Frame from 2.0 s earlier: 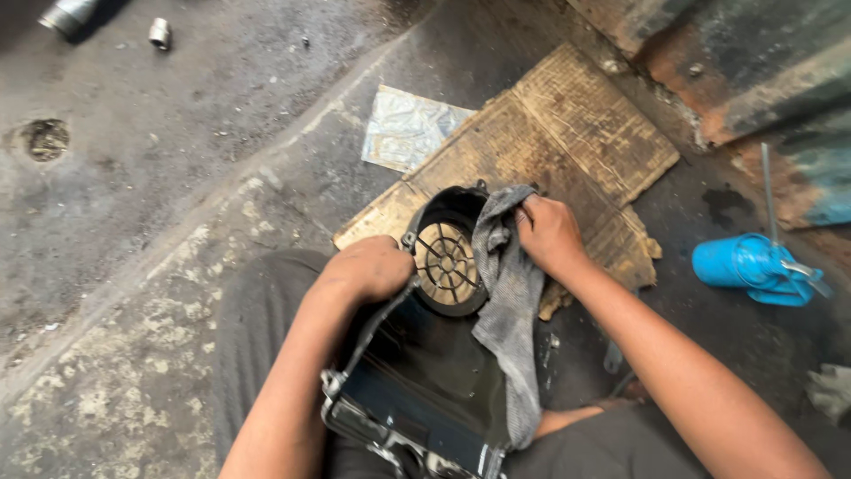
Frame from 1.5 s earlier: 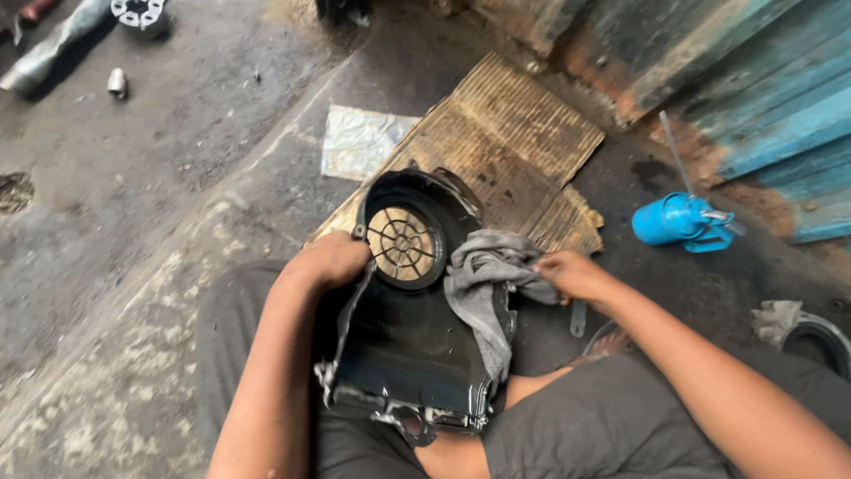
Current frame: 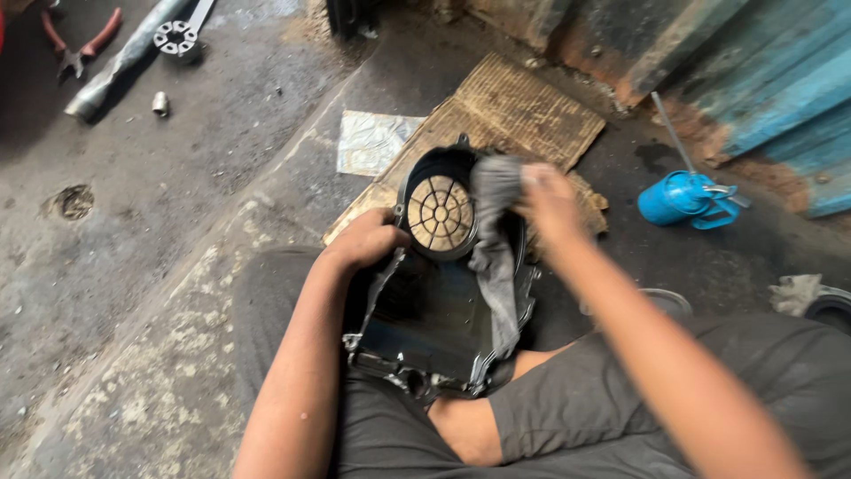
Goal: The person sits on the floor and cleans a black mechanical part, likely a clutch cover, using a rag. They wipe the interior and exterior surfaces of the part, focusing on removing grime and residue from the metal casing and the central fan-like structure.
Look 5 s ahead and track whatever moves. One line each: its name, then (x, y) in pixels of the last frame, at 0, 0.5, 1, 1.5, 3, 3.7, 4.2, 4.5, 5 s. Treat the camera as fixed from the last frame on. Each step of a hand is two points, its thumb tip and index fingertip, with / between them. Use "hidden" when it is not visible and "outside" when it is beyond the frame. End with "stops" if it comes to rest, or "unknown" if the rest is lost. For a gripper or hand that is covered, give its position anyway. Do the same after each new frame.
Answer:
black fan cover with round grille: (439, 277) (457, 268) (448, 241) (440, 140) (406, 137) (418, 155) (434, 167) (433, 171) (432, 182)
grey rag: (496, 239) (470, 243) (489, 256) (475, 165) (455, 208) (546, 225) (566, 209) (523, 233) (467, 211)
left hand: (405, 242)/(398, 224) (414, 243)/(413, 233) (406, 214)/(405, 201) (399, 175)/(389, 162) (363, 164)/(353, 156) (371, 180)/(367, 182) (370, 175)/(374, 181) (374, 176)/(371, 173) (385, 182)/(369, 147)
right hand: (527, 176)/(520, 181) (437, 269)/(440, 275) (520, 239)/(515, 252) (435, 236)/(442, 231) (523, 235)/(499, 239) (539, 246)/(552, 243) (556, 235)/(574, 229) (521, 250)/(531, 245) (452, 184)/(458, 185)

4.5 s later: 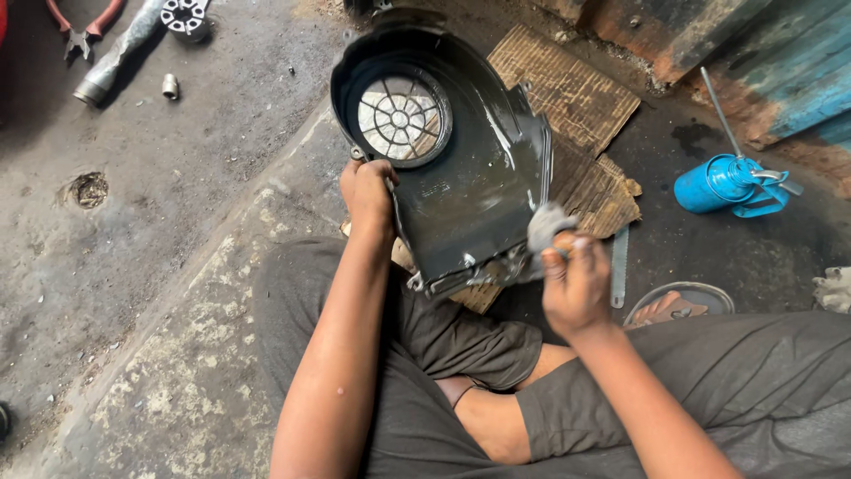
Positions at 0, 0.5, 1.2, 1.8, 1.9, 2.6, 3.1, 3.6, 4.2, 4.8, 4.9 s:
black fan cover with round grille: (449, 162) (448, 175) (453, 186) (457, 186) (456, 186) (448, 180) (484, 192) (486, 192) (493, 194) (498, 210) (494, 208)
grey rag: (549, 230) (485, 203) (489, 228) (500, 187) (501, 194) (729, 256) (518, 204) (531, 228) (518, 251) (507, 238) (509, 222)
left hand: (386, 169)/(383, 166) (398, 177)/(379, 138) (412, 174)/(393, 159) (413, 183)/(397, 155) (415, 180)/(398, 153) (380, 172)/(380, 155) (435, 189)/(430, 161) (452, 193)/(439, 157) (451, 193)/(439, 152) (453, 202)/(447, 174) (453, 204)/(447, 174)
right hand: (547, 250)/(558, 243) (469, 175)/(475, 176) (472, 260)/(478, 252) (466, 204)/(469, 174) (475, 225)/(479, 208) outside (505, 223)/(501, 217) (479, 233)/(491, 212) (466, 266)/(464, 236) (488, 262)/(492, 249) (494, 246)/(498, 233)

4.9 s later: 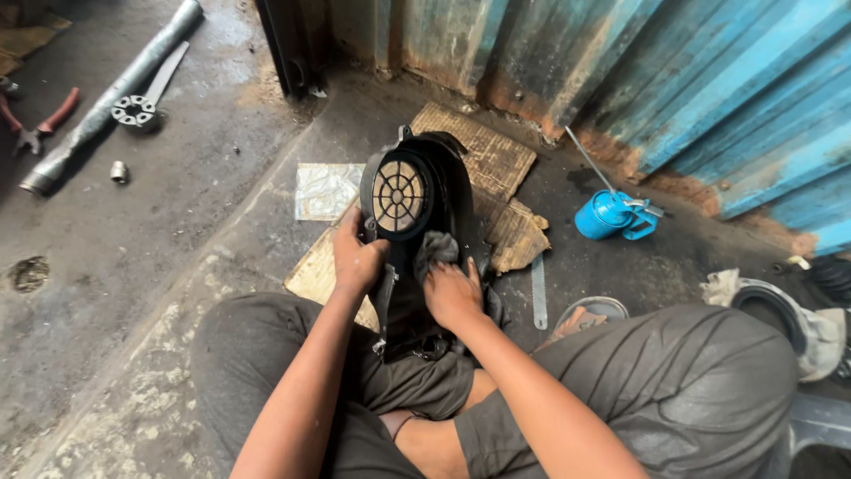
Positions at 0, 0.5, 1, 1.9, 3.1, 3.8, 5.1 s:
black fan cover with round grille: (419, 242) (428, 242) (418, 230) (450, 232) (446, 269) (424, 258) (544, 354)
grey rag: (439, 255) (444, 307) (438, 245) (454, 290) (463, 241) (507, 263) (593, 288)
left hand: (382, 242)/(375, 218) (380, 238)/(369, 212) (377, 235)/(367, 213) (400, 221)/(394, 209) (403, 262)/(396, 241) (380, 214)/(326, 202) (530, 200)/(523, 185)
right hand: (428, 278)/(432, 267) (404, 354)/(398, 334) (410, 276)/(403, 255) (418, 252)/(397, 243) (408, 227)/(396, 208) (536, 252)/(518, 206) (676, 296)/(623, 236)

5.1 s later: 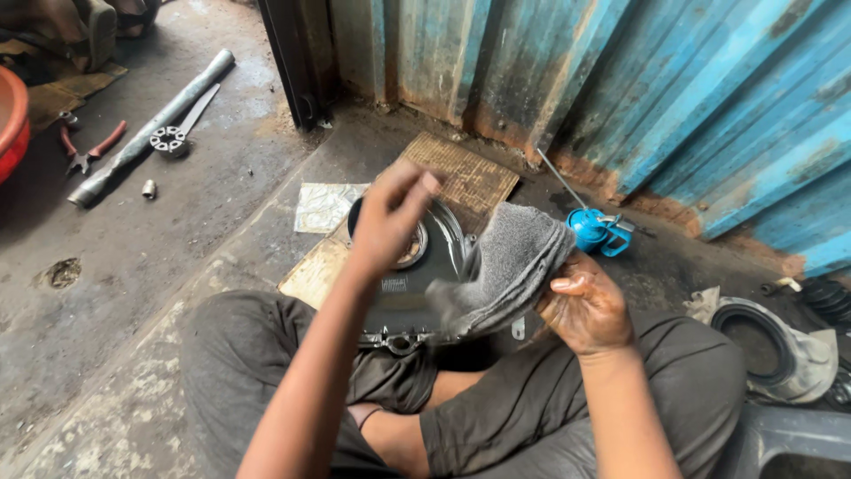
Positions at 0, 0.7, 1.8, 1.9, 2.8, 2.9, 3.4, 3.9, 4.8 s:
black fan cover with round grille: (419, 279) (419, 279) (427, 266) (428, 274) (410, 277) (412, 280) (403, 287) (401, 290) (405, 280)
grey rag: (508, 269) (519, 234) (544, 201) (490, 191) (431, 218) (429, 218) (427, 211) (445, 228) (441, 244)
left hand: (443, 186)/(449, 182) (517, 262)/(491, 214) (380, 219)/(357, 219) (387, 228)/(364, 213) (366, 239)/(367, 224) (366, 240)/(367, 227) (369, 238)/(369, 226) (371, 238)/(374, 227) (378, 235)/(380, 221)
right hand: (568, 273)/(536, 230) (611, 253)/(519, 214) (495, 160)/(498, 155) (458, 165)/(461, 163) (404, 207)/(405, 205) (393, 208)/(400, 206) (392, 204)/(404, 202) (425, 212)/(418, 203) (424, 252)/(420, 231)

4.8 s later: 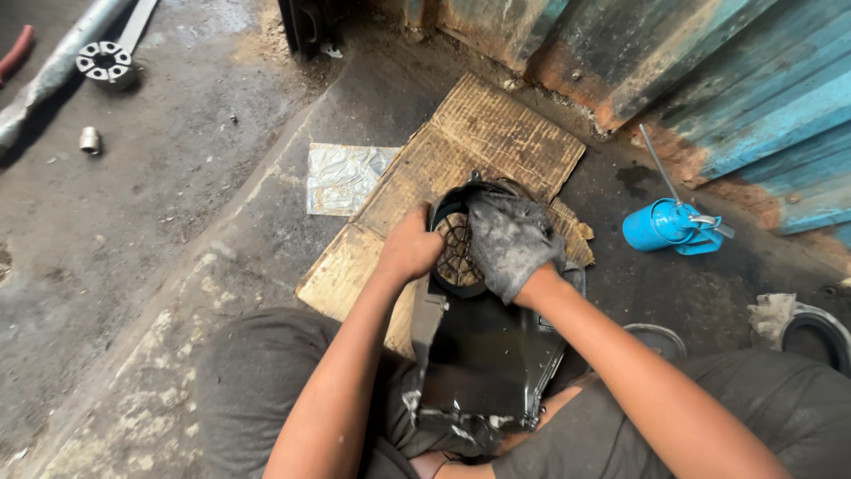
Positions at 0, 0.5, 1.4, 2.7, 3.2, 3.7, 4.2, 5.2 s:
black fan cover with round grille: (485, 313) (488, 324) (475, 338) (490, 327) (473, 290) (451, 230) (458, 231) (441, 240)
grey rag: (511, 245) (539, 298) (570, 309) (483, 296) (524, 379) (742, 287) (742, 396) (755, 274)
left hand: (434, 238)/(428, 211) (438, 249)/(426, 213) (451, 222)/(436, 217) (446, 217)/(439, 209) (397, 192)/(423, 187) (320, 174)/(366, 158) (324, 186)/(367, 169) (358, 171)/(340, 146)
right hand: (489, 256)/(480, 225) (516, 306)/(513, 279) (552, 294)/(539, 295) (438, 317)/(431, 298) (555, 377)/(533, 366) (561, 232)/(556, 221) (435, 409)/(427, 395) outside/(831, 229)

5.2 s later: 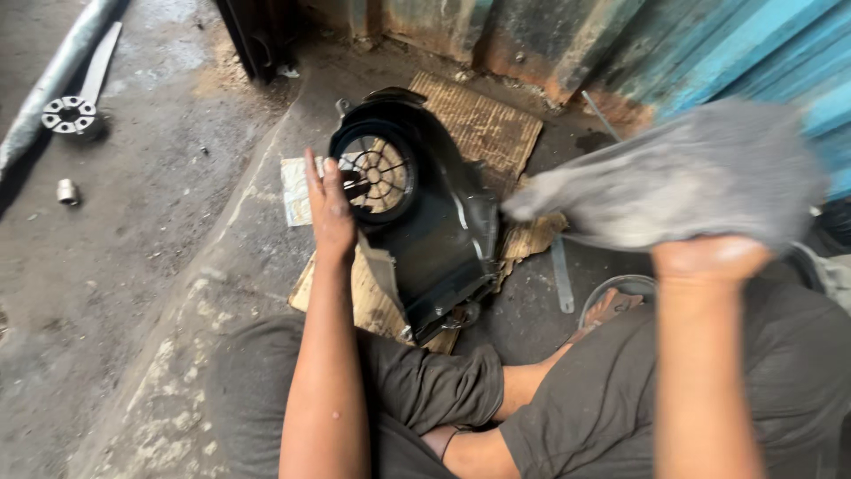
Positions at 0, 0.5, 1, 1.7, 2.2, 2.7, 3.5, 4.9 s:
black fan cover with round grille: (419, 220) (437, 231) (438, 218) (452, 232) (467, 232) (458, 230) (441, 236) (434, 214)
grey rag: (685, 184) (467, 202) (455, 230) (495, 149) (487, 177) (467, 213) (676, 220) (677, 219)
left hand: (329, 164)/(312, 147) (391, 166)/(372, 121) (402, 172)/(380, 123) (429, 181)/(408, 123) (455, 186)/(433, 118) (420, 183)/(394, 125) (364, 173)/(351, 142) (297, 172)/(341, 162)
right hand: (769, 178)/(739, 129) (463, 228)/(468, 218) (443, 217)/(423, 200) (549, 126)/(517, 101) (482, 217)/(484, 209) (459, 226)/(459, 231) (766, 245)/(742, 177) (683, 186)/(620, 168)

